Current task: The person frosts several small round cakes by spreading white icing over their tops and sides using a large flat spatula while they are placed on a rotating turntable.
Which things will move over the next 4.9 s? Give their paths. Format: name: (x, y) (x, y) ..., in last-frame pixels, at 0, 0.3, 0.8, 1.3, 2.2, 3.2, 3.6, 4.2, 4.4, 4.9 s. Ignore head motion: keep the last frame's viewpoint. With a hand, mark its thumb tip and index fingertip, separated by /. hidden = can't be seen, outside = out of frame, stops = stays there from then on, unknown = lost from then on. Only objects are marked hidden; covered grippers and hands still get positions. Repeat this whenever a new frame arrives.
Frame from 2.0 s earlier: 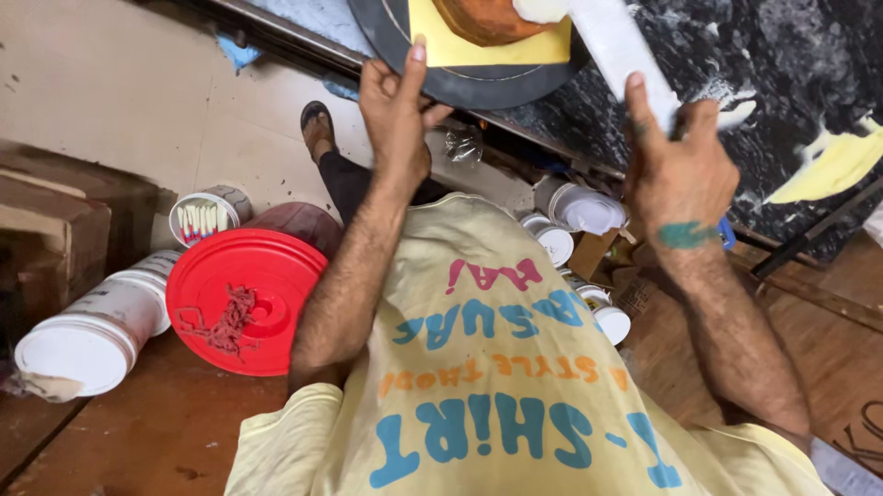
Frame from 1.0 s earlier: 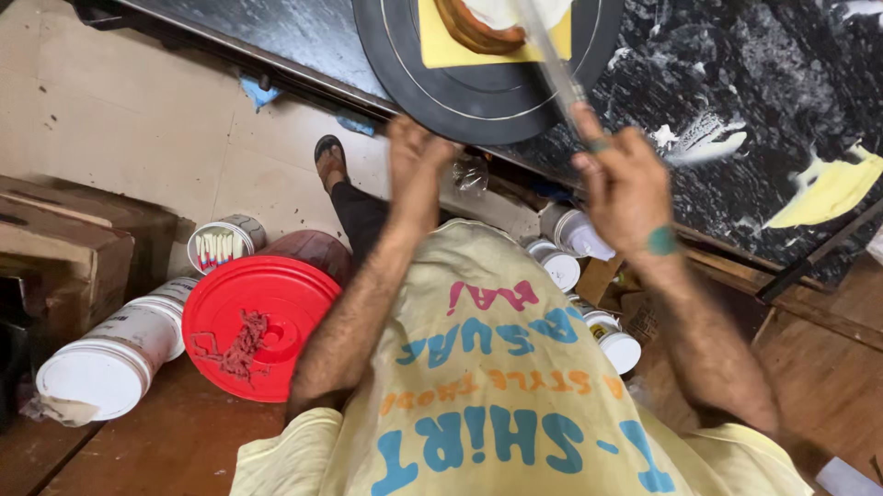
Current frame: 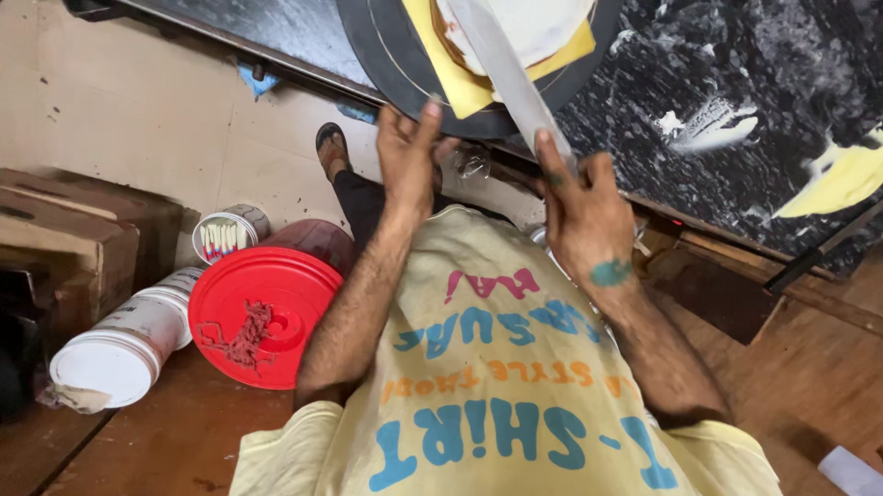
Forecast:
blue-handled icing spatula: (527, 110) (592, 94) (729, 111) (738, 161) (658, 148) outside (600, 3) (839, 101) (676, 161) outside
dark round cake turntable: (480, 52) (482, 57) (500, 76) (500, 76) (500, 55) (512, 40) (508, 44) (550, 49) (534, 46) (505, 51)
small round cake on yellow board: (510, 30) (515, 31) (520, 41) (520, 41) (537, 27) outside outside (576, 18) (564, 16) (534, 10)
left hand: (432, 102)/(420, 92) (418, 107)/(396, 93) (434, 101)/(468, 15) (450, 103)/(472, 77) (471, 161)/(454, 123) (446, 89)/(443, 86) (428, 67)/(393, 50) (439, 35)/(409, 13) (467, 100)/(405, 82) (476, 116)/(460, 104)
right hand: (545, 192)/(545, 146) (591, 166)/(601, 115) (687, 192)/(717, 156) (689, 228)/(719, 203) (639, 213)/(657, 171) outside (731, 7)/outside (863, 186)/(858, 152) (679, 236)/(688, 203) outside

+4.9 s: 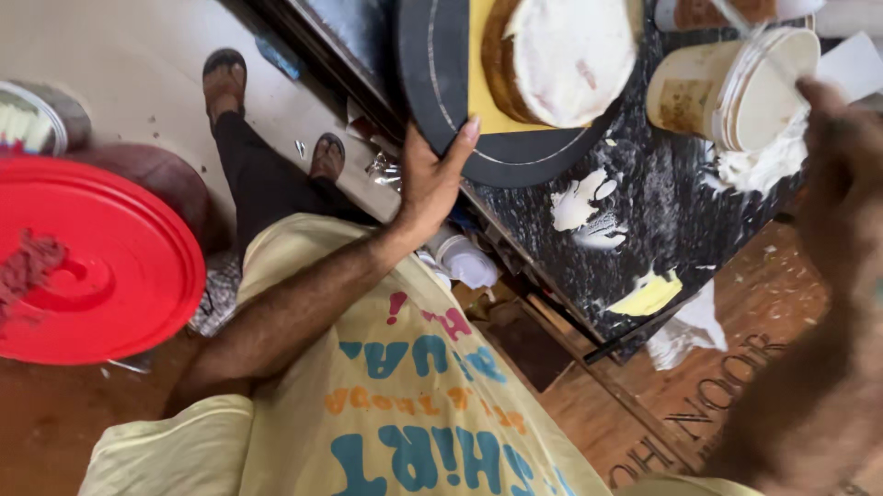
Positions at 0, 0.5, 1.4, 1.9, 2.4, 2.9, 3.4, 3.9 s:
blue-handled icing spatula: (773, 55) (650, 197) (632, 173) (588, 165) (540, 162) (654, 90) (623, 144) (689, 239)
dark round cake turntable: (510, 76) (540, 82) (516, 94) (530, 94) (536, 102) (517, 83) (524, 84) (569, 91)
small round cake on yellow board: (559, 58) (584, 67) (536, 81) (551, 78) (566, 97) (589, 65) (568, 67) (589, 76)
left hand: (474, 125)/(456, 103) (467, 66)/(413, 19) (455, 31)/outside (491, 215)/(471, 174) (462, 115)/(444, 101) (484, 131)/(471, 111) (450, 99)/(425, 77) (398, 65)/outside
right hand: (839, 154)/(809, 120) (737, 239)/(683, 206) (599, 225)/(628, 195) (561, 234)/(591, 198) (543, 231)/(556, 189) (737, 155)/(731, 118) (709, 195)/(667, 158) (665, 325)/(681, 310)

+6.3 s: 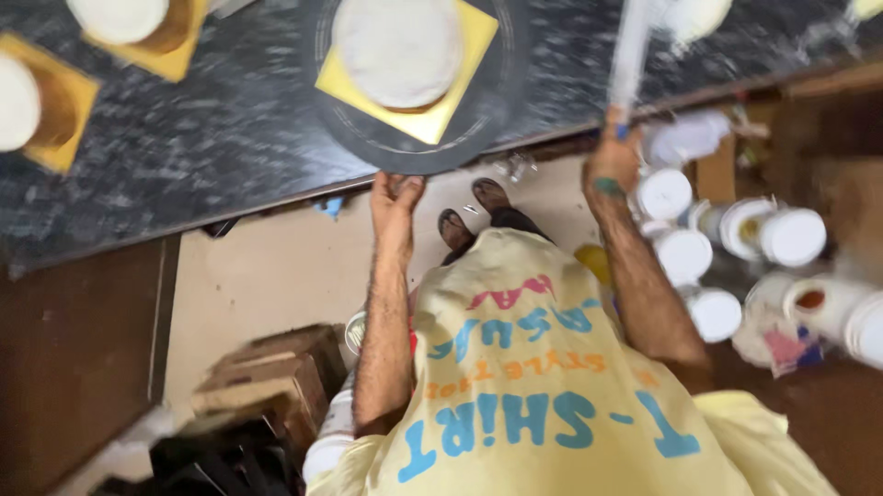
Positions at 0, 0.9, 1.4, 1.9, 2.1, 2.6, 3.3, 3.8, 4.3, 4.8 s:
blue-handled icing spatula: (629, 62) (678, 79) outside (816, 17) (733, 64) (881, 77) (722, 35) outside outside outside
dark round cake turntable: (414, 69) (383, 82) (397, 132) (391, 111) (414, 85) (431, 71) (419, 86) (401, 104) (385, 118) (378, 127)
small round cake on yellow board: (400, 50) (355, 103) (374, 142) (367, 121) (390, 90) (412, 71) (396, 90) (378, 112) (360, 126) (353, 133)
left hand: (419, 186)/(404, 166) (488, 177)/(468, 166) (495, 198)/(472, 182) (490, 183)/(475, 170) (492, 175)/(477, 162) (498, 153)/(482, 135) (484, 168)/(471, 162) (483, 174)/(466, 166) (474, 176)/(455, 158) (482, 197)/(448, 172)
right hand: (605, 146)/(624, 105) (721, 148)/(720, 136) outside (756, 119)/(764, 88) (712, 153)/(721, 135) (811, 140)/(815, 135) (732, 104)/(745, 77) outside (861, 5)/(842, 6) outside

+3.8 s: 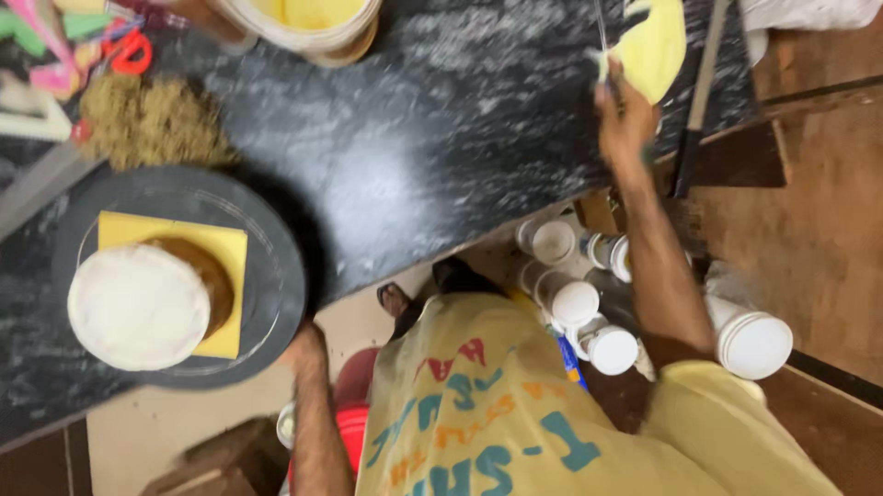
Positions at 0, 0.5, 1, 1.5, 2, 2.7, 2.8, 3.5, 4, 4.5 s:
blue-handled icing spatula: (604, 48) (563, 69) (537, 117) (537, 117) outside outside outside (592, 134) (675, 99) (611, 55)
dark round cake turntable: (179, 278) (172, 302) (173, 320) (157, 306) (158, 301) (172, 297) (172, 296) (165, 292) (163, 289) (177, 288)
small round cake on yellow board: (149, 300) (140, 326) (141, 344) (129, 329) (124, 326) (137, 320) (138, 319) (137, 318) (139, 319) (146, 314)
left hand: (301, 310)/(280, 308) (288, 318)/(255, 313) (308, 332)/(258, 324) (305, 319)/(257, 306) (300, 312)/(264, 300) (282, 310)/(259, 299) (281, 310)/(257, 299) (302, 315)/(261, 306) (305, 321)/(266, 310) (309, 309)/(265, 294)
right hand: (598, 96)/(604, 82) (566, 96)/(554, 98) (645, 156)/(676, 136) (600, 155)/(614, 131) (548, 5)/outside outside outside (616, 200)/(617, 173) (681, 137)/(694, 108) (628, 95)/(630, 56)

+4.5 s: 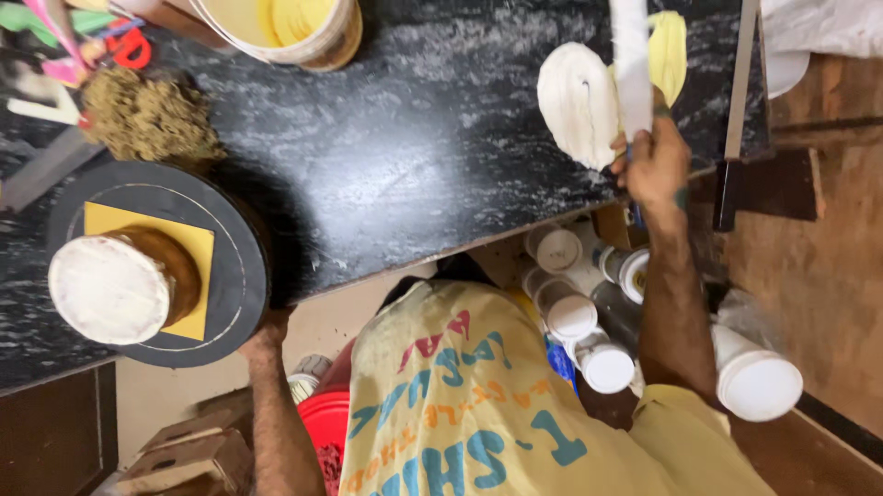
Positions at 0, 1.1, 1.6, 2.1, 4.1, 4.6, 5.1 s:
blue-handled icing spatula: (633, 83) (622, 90) (667, 153) (703, 203) (581, 222) (547, 176) (531, 195)
small round cake on yellow board: (123, 284) (137, 307) stops
white bottle with green label: hidden hidden hidden hidden hidden (209, 236) (225, 177)
left hand: (297, 296)/(255, 275) outside unknown
right hand: (646, 127)/(654, 87) (601, 75)/(611, 66) (542, 214)/(549, 215) (684, 247)/(694, 228) (581, 238)/(580, 234) (555, 238)/(555, 212) (562, 240)/(565, 240)

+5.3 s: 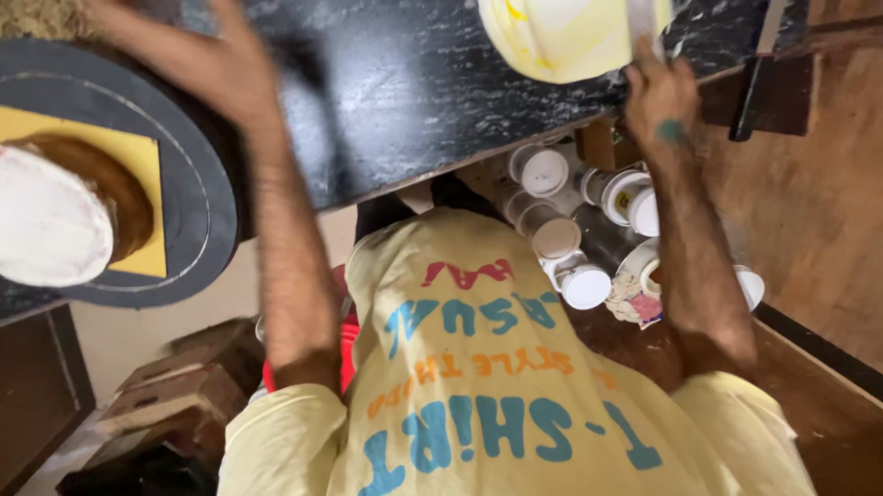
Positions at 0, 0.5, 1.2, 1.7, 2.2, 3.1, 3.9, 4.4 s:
blue-handled icing spatula: (643, 30) (692, 40) (625, 61) outside (663, 25) (671, 17) (611, 64) (614, 65)
dark round cake turntable: (97, 172) (97, 172) (97, 172) (97, 172) (97, 172) (97, 172) (109, 91) (125, 83)
small round cake on yellow board: (62, 209) (62, 209) (62, 209) (62, 209) (62, 209) (62, 209) (68, 102) (84, 100)
brown fibrous cleaning rag: (48, 19) (48, 19) outside outside (281, 134) hidden hidden hidden
left hand: outside outside/(54, 19) outside (364, 5)/outside (281, 162)/(281, 147) (97, 154)/(84, 163) (31, 148)/(20, 154) (60, 203)/(71, 176)
right hand: (623, 77)/(620, 64) (694, 100)/(693, 77) (642, 112)/(648, 92) (649, 104)/(652, 34) (673, 76)/(695, 83) (658, 65)/(659, 34) (612, 112)/(618, 113) (624, 112)/(630, 88)

